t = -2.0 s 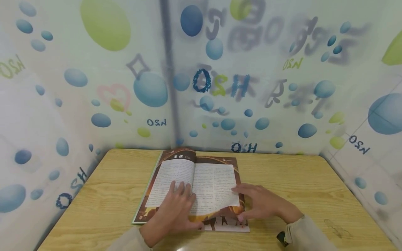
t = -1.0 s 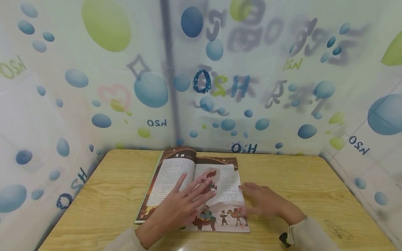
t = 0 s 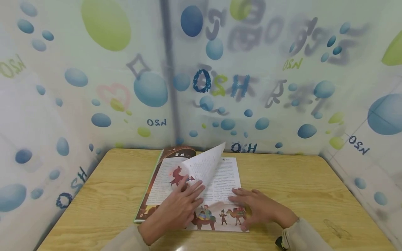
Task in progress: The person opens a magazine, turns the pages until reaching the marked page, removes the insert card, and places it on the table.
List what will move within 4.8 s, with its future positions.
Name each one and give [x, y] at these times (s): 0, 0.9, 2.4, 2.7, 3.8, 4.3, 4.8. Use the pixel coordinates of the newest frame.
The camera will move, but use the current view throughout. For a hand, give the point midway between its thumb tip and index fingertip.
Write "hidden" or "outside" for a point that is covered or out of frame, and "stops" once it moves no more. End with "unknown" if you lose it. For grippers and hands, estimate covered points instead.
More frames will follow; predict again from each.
left hand: [195, 206] [190, 208] [188, 202] [194, 205] [201, 199] [204, 202] [196, 205]
right hand: [230, 213] [230, 213] [230, 211] [228, 208] [237, 186] [234, 199] [231, 214]

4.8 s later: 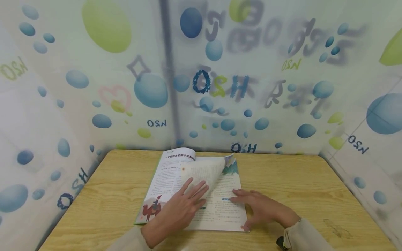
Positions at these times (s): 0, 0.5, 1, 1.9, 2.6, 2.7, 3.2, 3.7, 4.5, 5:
left hand: [197, 205] [196, 203] [189, 200] [187, 198] [205, 207] [206, 209] [204, 205] [204, 198] [197, 204] [194, 204]

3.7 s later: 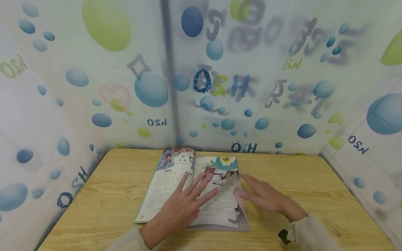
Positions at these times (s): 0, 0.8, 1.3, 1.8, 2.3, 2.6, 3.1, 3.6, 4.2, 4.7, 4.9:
left hand: [204, 197] [197, 203] [194, 204] [192, 203] [190, 200] [188, 199] [189, 197] [203, 206] [203, 197] [203, 198] [200, 200]
right hand: [236, 182] [230, 213] unknown

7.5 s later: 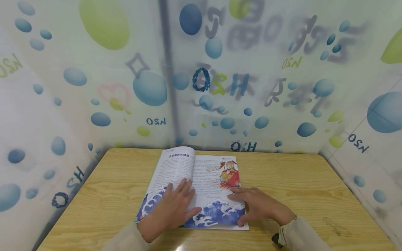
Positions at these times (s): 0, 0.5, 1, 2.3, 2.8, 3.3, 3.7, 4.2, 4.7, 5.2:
left hand: [194, 200] [201, 210] [200, 201] [195, 204] [192, 204] [190, 202] [188, 200] [186, 201] [188, 201] [200, 211]
right hand: [228, 209] [226, 200] [232, 188] [231, 212] [230, 212] [230, 211] [231, 211] [230, 210] [229, 209] [226, 200]

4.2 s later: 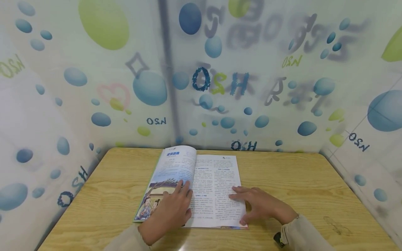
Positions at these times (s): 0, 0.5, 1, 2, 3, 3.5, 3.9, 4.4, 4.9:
left hand: [187, 200] [189, 200] [200, 210] [204, 194] [198, 192] [197, 201] [194, 200] [191, 200] [189, 198]
right hand: [230, 209] [229, 208] [226, 199] [233, 185] unknown

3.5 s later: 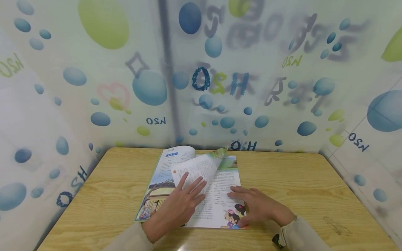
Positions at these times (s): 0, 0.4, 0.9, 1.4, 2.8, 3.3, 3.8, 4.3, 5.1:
left hand: [196, 201] [193, 200] [191, 200] [189, 199] [198, 201] [204, 209] [202, 203] [205, 193] [197, 202]

